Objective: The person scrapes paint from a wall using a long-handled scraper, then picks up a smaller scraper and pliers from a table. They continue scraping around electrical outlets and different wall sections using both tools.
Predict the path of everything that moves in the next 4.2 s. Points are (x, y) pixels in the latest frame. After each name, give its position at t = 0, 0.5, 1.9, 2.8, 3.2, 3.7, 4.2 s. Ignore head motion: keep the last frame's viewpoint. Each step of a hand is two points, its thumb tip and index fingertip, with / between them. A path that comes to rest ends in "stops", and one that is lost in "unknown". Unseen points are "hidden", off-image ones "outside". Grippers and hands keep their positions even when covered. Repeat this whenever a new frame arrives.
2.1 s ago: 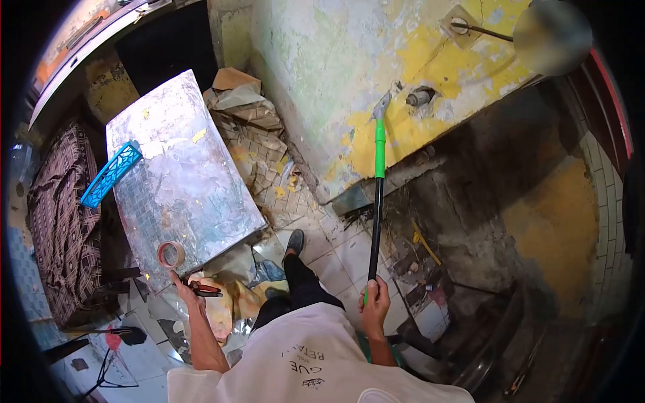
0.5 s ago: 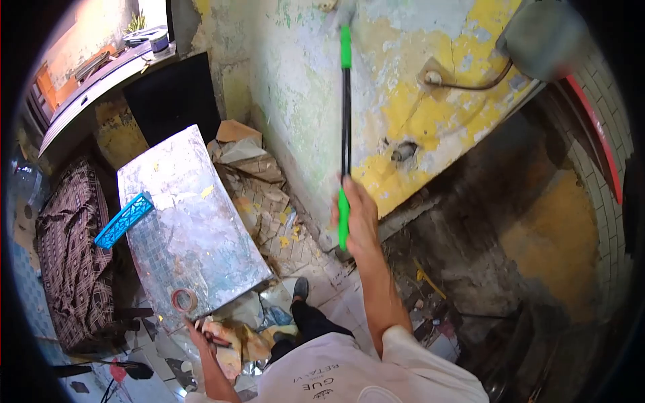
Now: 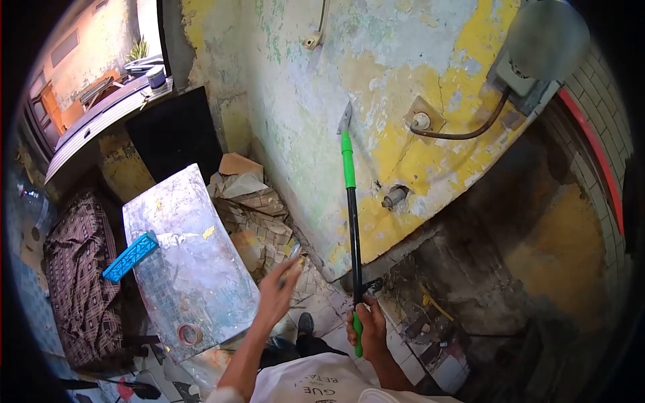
long green and black scraper: (354, 227) (366, 258) (366, 212) (361, 205) (356, 158) (370, 144) (385, 153)
small dark-handled scraper: (285, 274) (364, 224) (357, 195) (355, 188) (347, 127) (365, 111) (379, 125)
left hand: (297, 272)/(296, 264) (384, 216)/(370, 187) (373, 181)/(359, 156) (368, 172)/(354, 148) (365, 124)/(349, 101) (385, 108)/(372, 79) (399, 111)/(384, 80)
right hand: (359, 309)/(356, 302) (344, 352)/(353, 330) (351, 318)/(361, 301) (348, 310)/(360, 291) (353, 273)/(362, 254) (345, 274)/(358, 253) (358, 276)/(373, 255)

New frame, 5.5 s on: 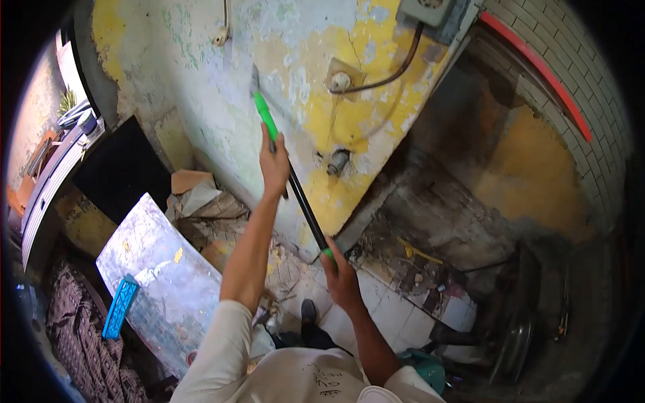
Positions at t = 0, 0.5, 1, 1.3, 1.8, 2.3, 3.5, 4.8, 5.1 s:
long green and black scraper: (292, 176) (340, 293) (353, 269) (357, 267) (352, 270) (340, 267) (319, 244) (314, 263) (317, 262)
small dark-handled scraper: (275, 156) (326, 272) (334, 253) (345, 261) (338, 261) (336, 277) (321, 244) (320, 272) (304, 260)
left hand: (283, 139)/(264, 126) (331, 257)/(316, 245) (339, 239)/(324, 232) (344, 242)/(329, 236) (339, 245)/(321, 239) (329, 246)/(324, 247) (314, 235)/(314, 237) (304, 250)/(308, 254) (308, 247)/(299, 244)
right hand: (324, 263)/(329, 243) (365, 365)/(370, 348) (394, 337)/(394, 321) (400, 335)/(401, 321) (389, 327)/(390, 314) (371, 313)/(368, 294) (333, 264)/(326, 253) (325, 277)/(327, 267) (361, 318)/(365, 311)

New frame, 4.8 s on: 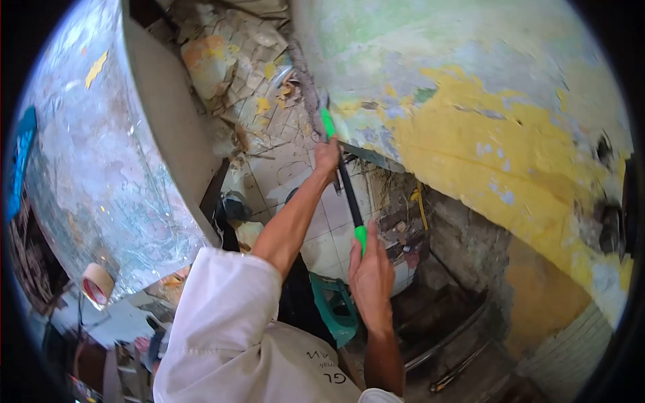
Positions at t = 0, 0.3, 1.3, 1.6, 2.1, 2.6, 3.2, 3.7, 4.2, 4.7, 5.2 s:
long green and black scraper: (345, 179) (376, 238) (444, 312) (458, 327) (478, 377) (495, 370) (530, 395) hidden hidden (534, 401) (533, 395)
small dark-handled scraper: (336, 181) (358, 220) (437, 304) (454, 309) outside outside outside hidden hidden outside outside
left hand: (336, 134)/(337, 141) (390, 208)/(368, 170) (468, 297)/(472, 253) (503, 311)/(507, 241) outside/(529, 387) (508, 400)/(546, 383) unknown
right hand: (357, 245)/(370, 226) (364, 347)/(373, 333) (388, 373)/(397, 362) (383, 383)/(395, 365) (354, 398)/(367, 385) (373, 391)/(385, 378) outside/(410, 402) outside outside outside outside

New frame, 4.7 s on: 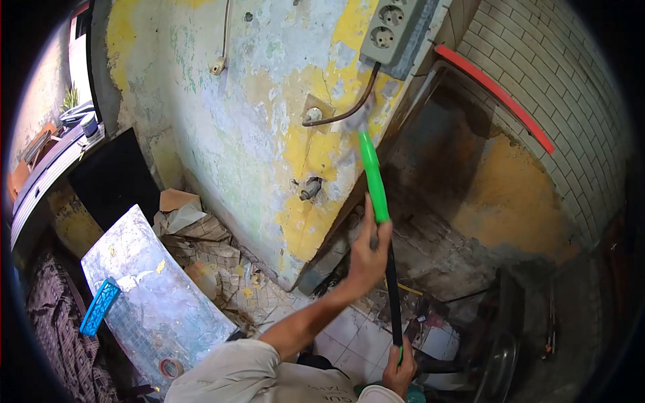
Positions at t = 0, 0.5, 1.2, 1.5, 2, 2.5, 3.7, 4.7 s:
long green and black scraper: (387, 242) (393, 243) (373, 272) (369, 280) (358, 269) (359, 270) (359, 263) (368, 248)
small dark-handled scraper: (374, 243) (381, 256) (361, 277) (358, 283) (343, 263) (345, 263) (354, 272) (363, 258)
left hand: (389, 222)/(366, 192) (397, 241)/(374, 210) (373, 264)/(355, 241) (368, 266)/(353, 243) (359, 256)/(345, 238) (360, 249)/(343, 231) (368, 261)/(354, 232) (378, 240)/(363, 208)
right hand: (397, 346)/(402, 335) (399, 357)/(405, 347) (397, 365)/(403, 355) (387, 367)/(394, 357) (382, 358)/(388, 348) (380, 353)/(391, 344) (350, 352)/(353, 345) (354, 345)/(357, 338)

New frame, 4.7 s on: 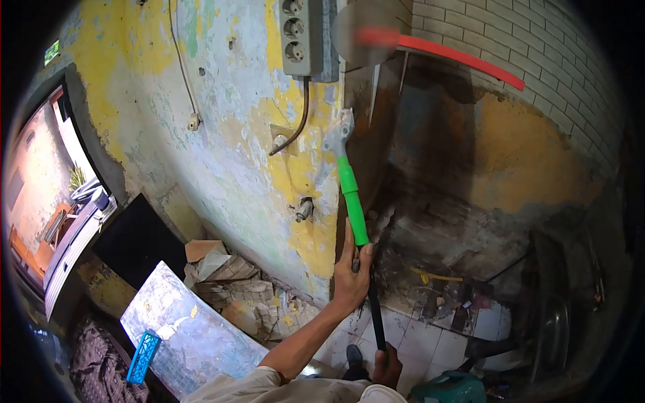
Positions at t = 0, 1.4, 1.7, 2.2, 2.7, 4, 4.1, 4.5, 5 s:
long green and black scraper: (365, 252) (389, 269) (387, 266) (380, 256) (380, 250) (404, 234) (402, 226) (377, 259) (369, 279)
small dark-handled scraper: (356, 264) (369, 272) (372, 277) (362, 259) (362, 253) (389, 251) (386, 242) (365, 273) (355, 286)
left hand: (367, 242)/(344, 215) (380, 254)/(382, 239) (382, 257)/(369, 234) (374, 241)/(357, 218) (374, 230)/(357, 206) (401, 231)/(376, 204) (399, 227)/(377, 201) (374, 256)/(357, 236) (362, 269)/(351, 252)
right hand: (378, 351)/(382, 342) (415, 386)/(428, 368) (406, 375)/(420, 358) (410, 371)/(424, 352) (415, 367)/(428, 347) (433, 351)/(443, 335) (432, 349)/(441, 334) (413, 362)/(425, 348) (411, 396)/(421, 378)

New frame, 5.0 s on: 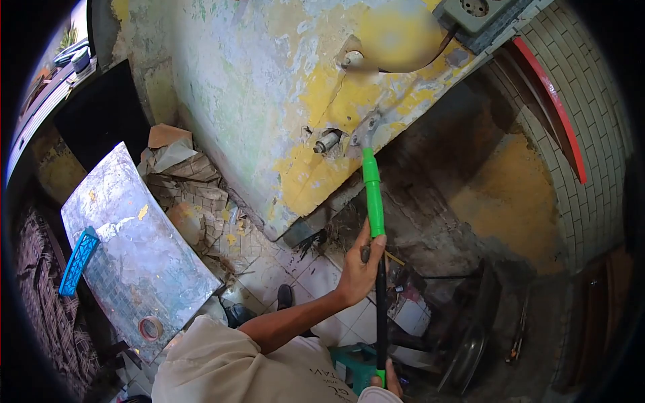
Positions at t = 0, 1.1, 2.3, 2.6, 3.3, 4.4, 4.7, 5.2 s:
long green and black scraper: (380, 252) (365, 247) (339, 208) (331, 198) (328, 185) (306, 142) (275, 76) (295, 39)
small dark-handled scraper: (365, 254) (347, 224) (318, 177) (312, 168) (312, 161) (291, 119) (265, 56) (282, 38)
left hand: (383, 241)/(370, 215) (366, 212)/(362, 198) (335, 163)/(337, 156) (332, 154)/(335, 151) (327, 142)/(325, 133) (307, 91)/(298, 82) (295, 23)/(292, 18) outside
right hand: (377, 379)/(389, 363) (372, 364)/(385, 346) (352, 329)/(361, 311) (334, 329)/(346, 310) (328, 316)/(338, 298) (306, 279)/(318, 255) (264, 219)/(283, 188) (296, 169)/(309, 143)

